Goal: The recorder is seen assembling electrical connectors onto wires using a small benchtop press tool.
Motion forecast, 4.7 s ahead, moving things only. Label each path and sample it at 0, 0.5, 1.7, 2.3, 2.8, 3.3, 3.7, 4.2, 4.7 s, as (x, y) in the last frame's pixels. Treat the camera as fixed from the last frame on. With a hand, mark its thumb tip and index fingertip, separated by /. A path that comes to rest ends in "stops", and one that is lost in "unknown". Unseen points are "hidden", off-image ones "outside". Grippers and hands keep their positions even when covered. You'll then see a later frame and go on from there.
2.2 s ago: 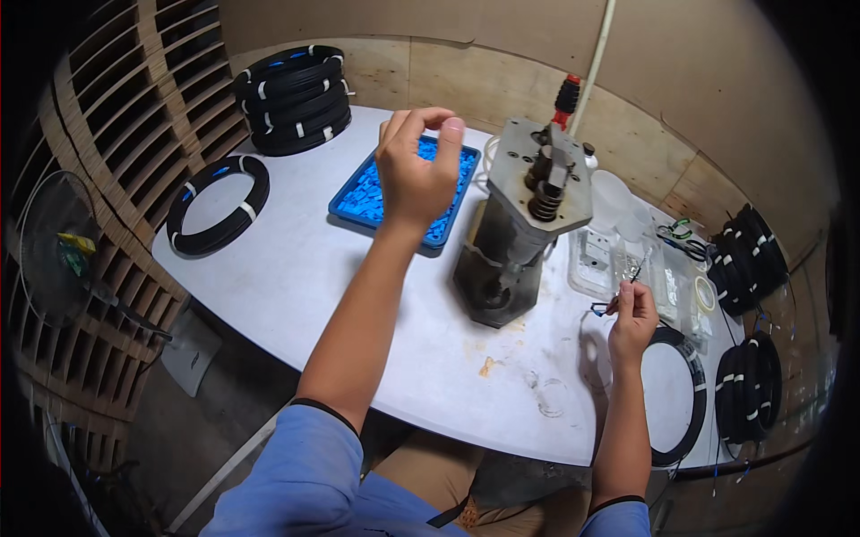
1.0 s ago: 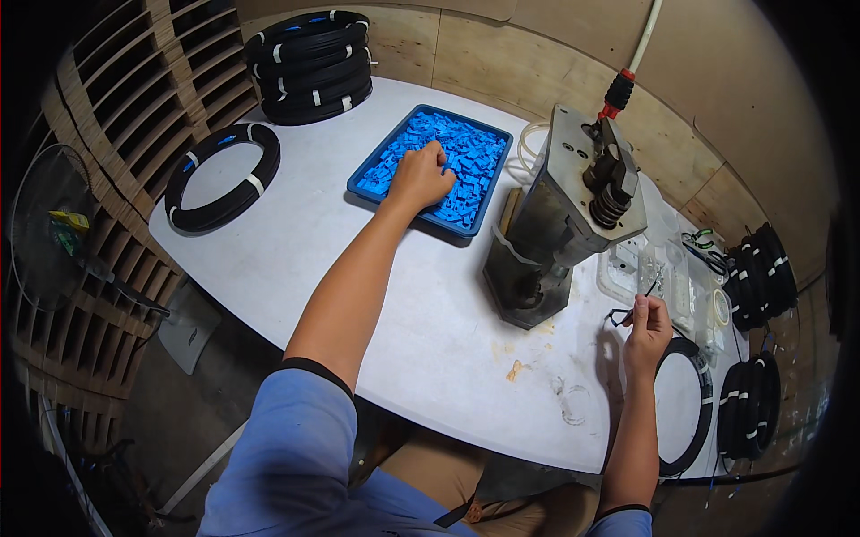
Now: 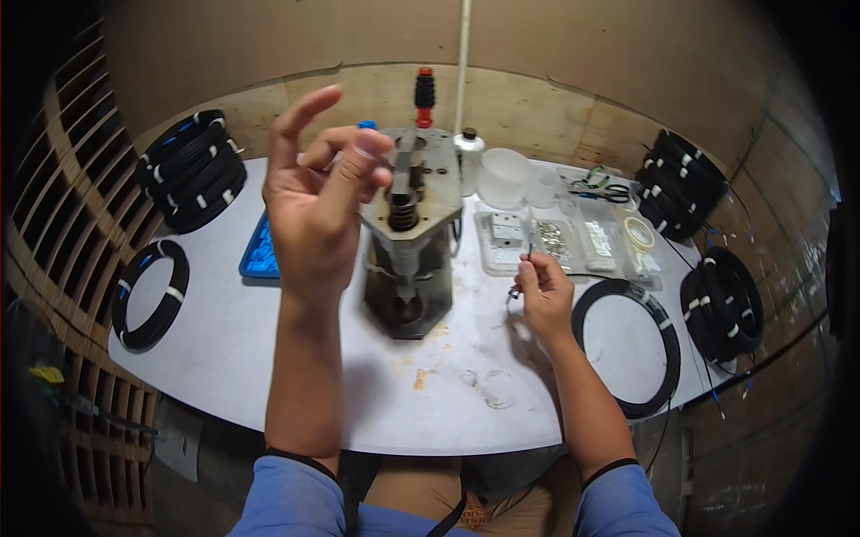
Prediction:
small blue plastic connector: (367, 128) (537, 199) (551, 223) (549, 227) (546, 226) stops
thin black coiled cable with loose ends: (528, 258) (556, 248) (548, 253) (546, 254) (546, 255) (545, 256) (544, 258) hidden hidden
left hand: (368, 136)/(359, 114) (531, 194)/(534, 178) (548, 227)/(549, 207) (546, 228)/(550, 213) (544, 227)/(546, 216) stops
right hand: (523, 266)/(520, 263) (552, 251)/(547, 254) (545, 255)/(543, 266) (544, 256)/(542, 267) (542, 259)/(542, 270) (539, 259)/(540, 268) (539, 262)/(544, 275) unknown

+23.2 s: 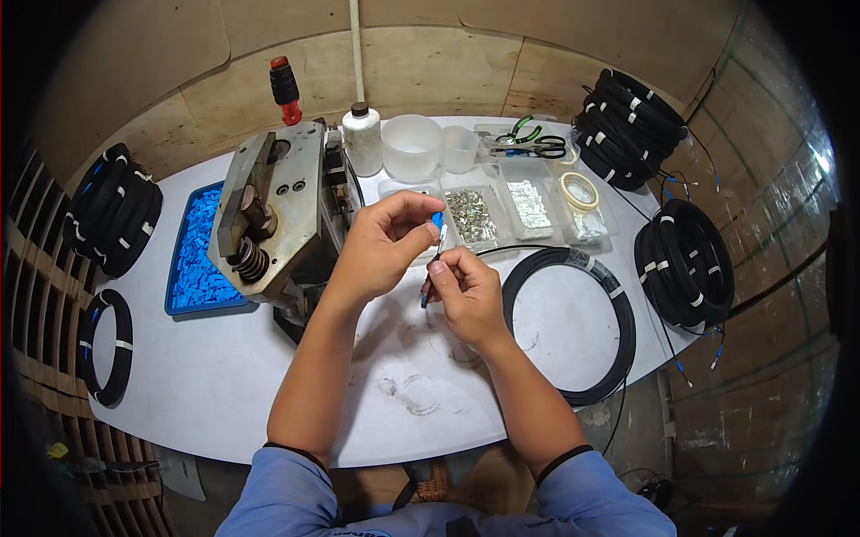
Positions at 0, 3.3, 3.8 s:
small blue plastic connector: (437, 222) hidden (451, 231)

